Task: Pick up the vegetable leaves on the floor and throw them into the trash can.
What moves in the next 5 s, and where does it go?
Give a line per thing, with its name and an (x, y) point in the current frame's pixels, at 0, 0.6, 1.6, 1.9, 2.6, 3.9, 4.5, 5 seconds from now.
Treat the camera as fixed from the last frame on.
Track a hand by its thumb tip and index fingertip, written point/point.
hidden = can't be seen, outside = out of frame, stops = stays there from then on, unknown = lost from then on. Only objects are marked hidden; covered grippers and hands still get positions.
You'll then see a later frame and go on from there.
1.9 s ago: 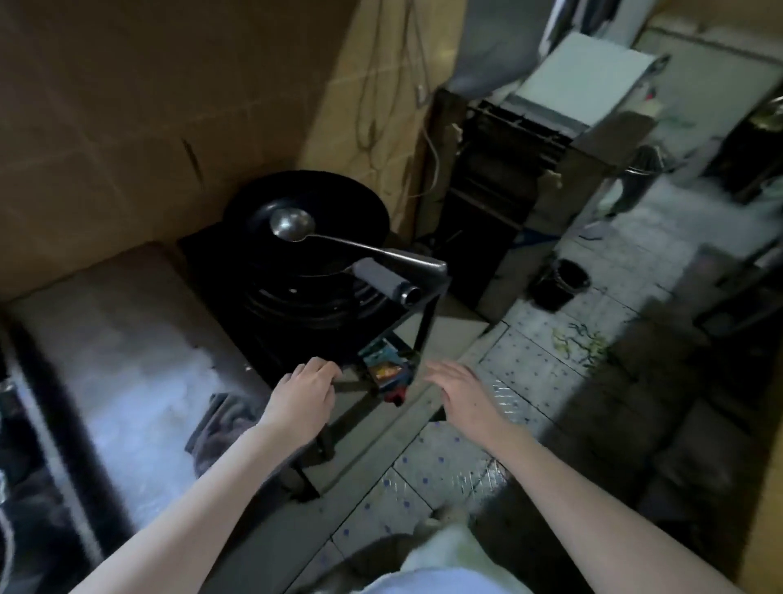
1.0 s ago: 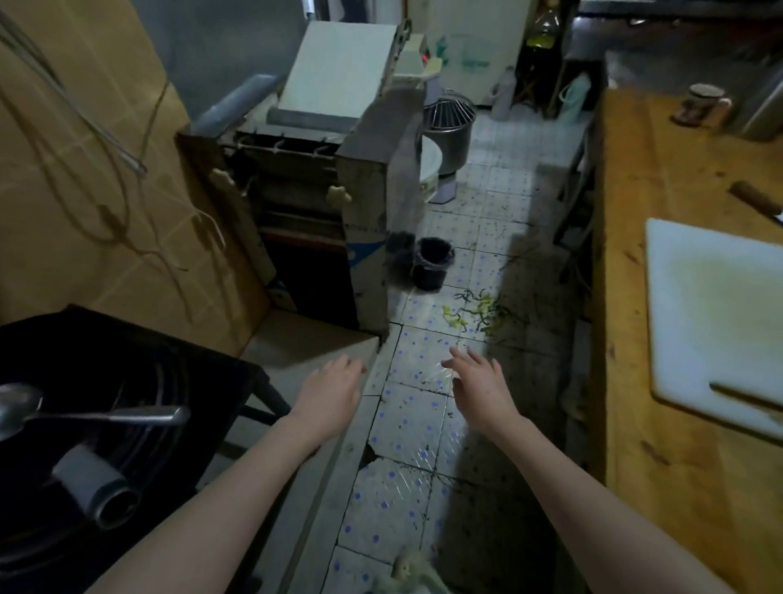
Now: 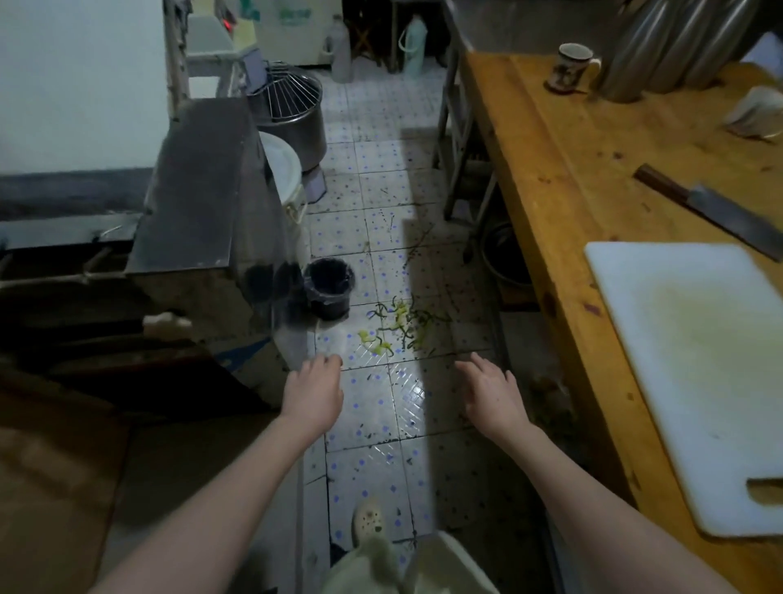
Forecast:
left hand: (333, 379)/(336, 361) (341, 287)/(344, 275) (352, 297)/(355, 289) (349, 319)/(351, 310) (371, 354)/(370, 333) (363, 345)/(372, 340) (353, 342)/(358, 336) (358, 337)/(360, 334)
right hand: (468, 395)/(456, 358) (446, 281)/(436, 265) (418, 295)/(410, 289) (409, 309)/(402, 305) (403, 325)/(399, 319) (399, 338)/(395, 335) (391, 346)/(375, 340) (394, 345)/(382, 340)

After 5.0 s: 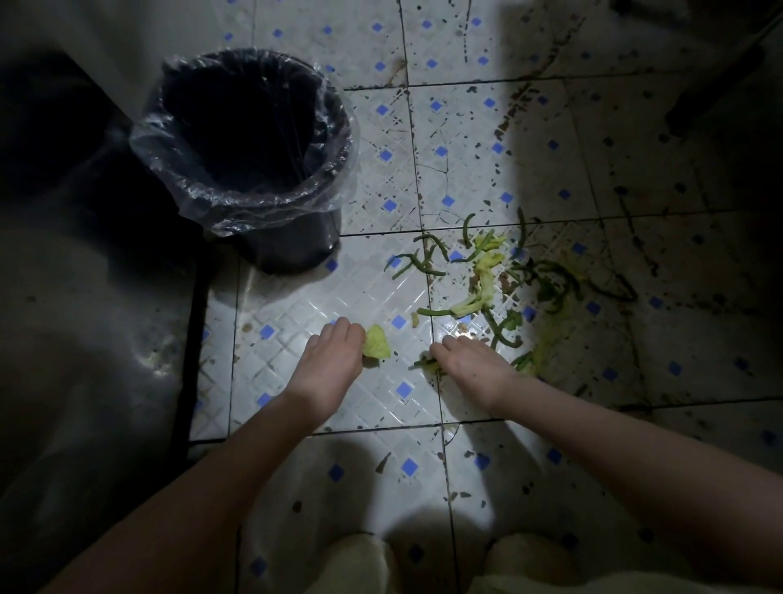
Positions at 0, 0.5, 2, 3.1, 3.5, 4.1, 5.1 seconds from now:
light green lettuce leaf: (376, 344) (368, 340) (264, 199) stops
small leaf with green strips: (428, 365) (423, 375) (247, 105) hidden hidden hidden hidden
bunch of thin green strips: (420, 257) (420, 257) (420, 257) (420, 257) (437, 252) (436, 274) (401, 263)
left hand: (354, 344)/(363, 333) (341, 351)/(354, 330) (172, 156)/(162, 127) (406, 235)/(420, 208) (408, 266)/(433, 225) (438, 271)/(439, 237) (375, 260)/(386, 245)
right hand: (463, 367)/(428, 348) (465, 374)/(430, 357) (305, 106)/(269, 87) (521, 225)/(495, 209) (510, 251)/(486, 235) (500, 256)/(479, 240) (500, 254)/(472, 241)

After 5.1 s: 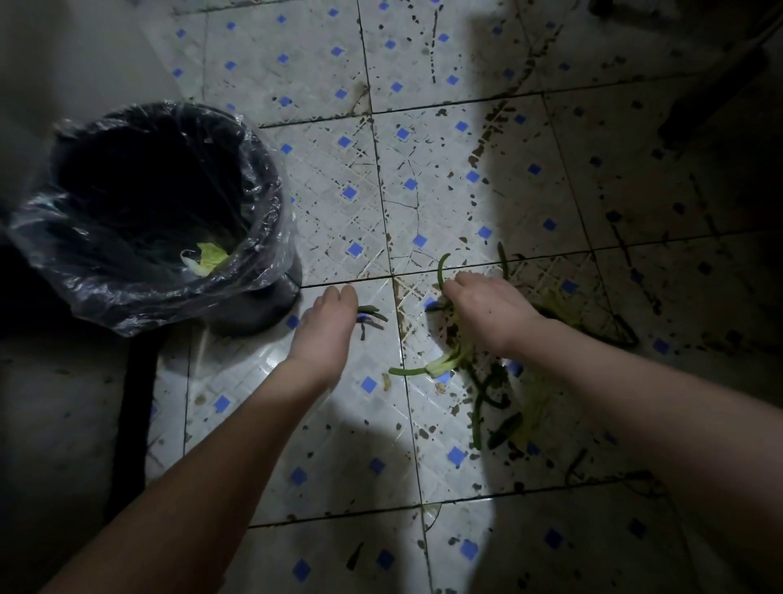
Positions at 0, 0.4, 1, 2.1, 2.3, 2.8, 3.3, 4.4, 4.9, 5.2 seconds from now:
bunch of thin green strips: (369, 315) (361, 328) (374, 332) (353, 340) (352, 340) (358, 316) (266, 195) hidden hidden hidden
green stalk with pale end: (422, 369) (422, 369) (422, 369) (408, 381) (415, 368) (412, 309) (405, 265) (144, 243) hidden hidden
left hand: (336, 318)/(348, 301) (323, 329)/(338, 319) (355, 321)/(363, 310) (317, 342)/(334, 329) (315, 348)/(332, 331) (312, 338)/(330, 311) (185, 205)/(211, 174) (37, 281)/(56, 240) (57, 276)/(73, 233) (197, 260)/(216, 210)
right hand: (476, 306)/(444, 291) (451, 325)/(424, 313) (448, 333)/(418, 323) (435, 371)/(416, 370) (445, 357)/(424, 354) (445, 307)/(428, 302) (435, 260)/(422, 257) (187, 229)/(171, 220) (204, 229)/(184, 186) (342, 237)/(323, 196)

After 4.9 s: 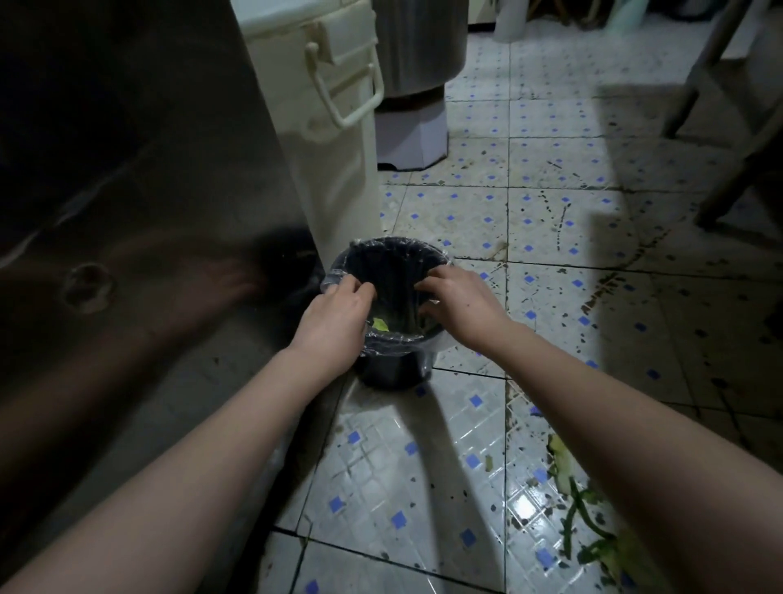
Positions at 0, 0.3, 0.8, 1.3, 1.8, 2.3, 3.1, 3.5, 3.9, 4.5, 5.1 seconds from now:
left hand: (357, 310)/(368, 292) (424, 321)/(440, 297) (488, 379)/(519, 361) (474, 451)/(494, 433) (468, 457)/(496, 447) (466, 460)/(495, 448) (531, 468)/(539, 471) (531, 470)/(540, 473) (533, 471)/(531, 473) (525, 481)/(530, 482) (562, 455)/(564, 449)
right hand: (422, 306)/(416, 281) (503, 330)/(494, 304) (617, 423)/(591, 402) (612, 456)/(581, 428) (585, 460)/(542, 428) (594, 470)/(556, 443) (657, 461)/(632, 435) (672, 466)/(657, 448) (677, 467)/(663, 455) (684, 470)/(671, 457) (656, 455)/(637, 440)

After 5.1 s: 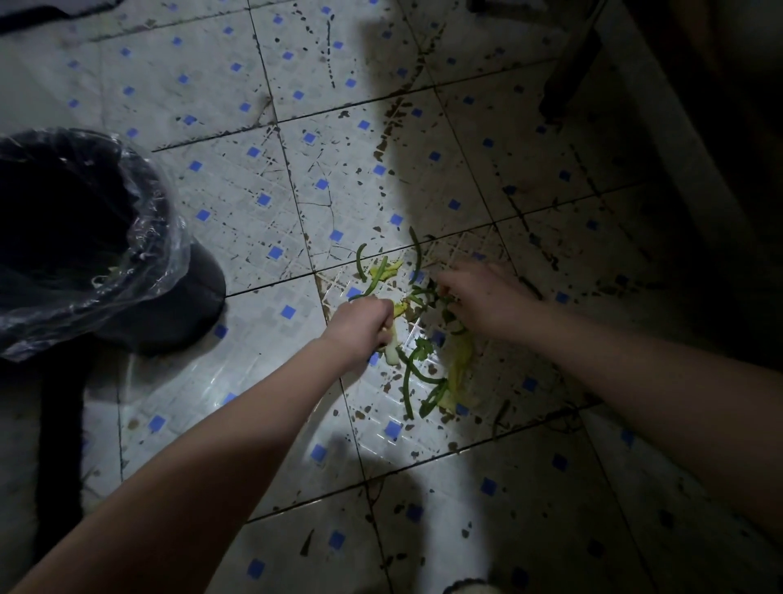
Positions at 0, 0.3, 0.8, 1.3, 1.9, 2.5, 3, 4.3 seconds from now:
pale yellow cabbage piece: (394, 333) (394, 331) (381, 337) (327, 338) (304, 337) (281, 287) (24, 241) hidden
long dark green strip: (409, 377) (409, 377) (409, 377) (401, 376) (398, 364) (348, 261) (182, 196) hidden
left hand: (385, 329)/(385, 323) (392, 333)/(389, 299) (373, 332)/(369, 324) (320, 336)/(314, 331) (302, 335)/(294, 329) (280, 280)/(268, 268) outside (27, 251)/(27, 222)
right hand: (457, 294)/(439, 286) (447, 304)/(438, 298) (444, 338)/(421, 319) (421, 377)/(390, 346) (424, 338)/(404, 332) (384, 222)/(364, 231) (231, 157)/(202, 160) (216, 200)/(184, 188)

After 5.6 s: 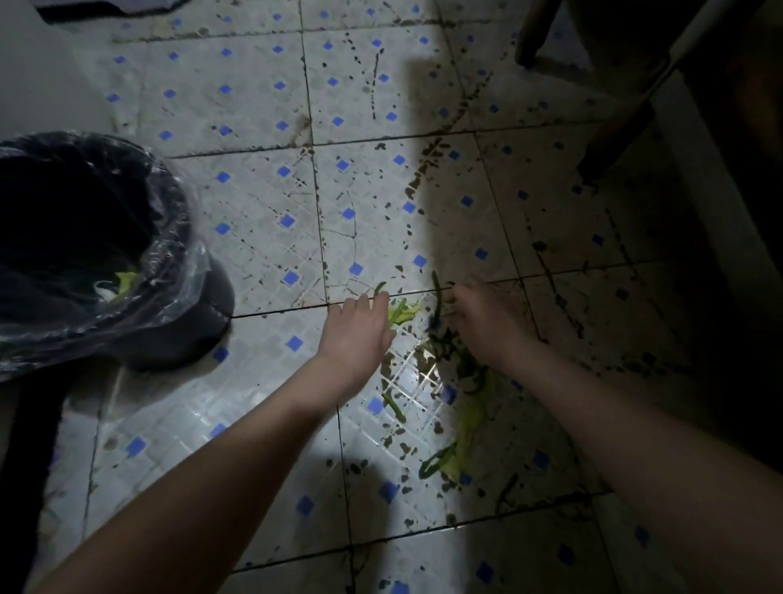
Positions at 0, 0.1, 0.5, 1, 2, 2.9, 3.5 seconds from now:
yellow-green leaf with stems: (400, 314) (400, 314) (412, 313) (410, 321) (380, 317) (339, 291) (126, 239)
short dark green strip: (437, 296) (437, 296) (437, 296) (437, 294) (435, 339) (432, 281) (280, 223)
left hand: (392, 324)/(381, 294) (398, 326)/(386, 293) (393, 325)/(400, 306) (382, 331)/(398, 313) (354, 318)/(370, 307) (305, 333)/(321, 289) (18, 279)/(53, 241)
right hand: (460, 309)/(449, 307) (467, 314)/(452, 313) (485, 317)/(460, 305) (462, 330)/(443, 321) (445, 334)/(441, 337) (450, 286)/(427, 278) (278, 224)/(256, 220)

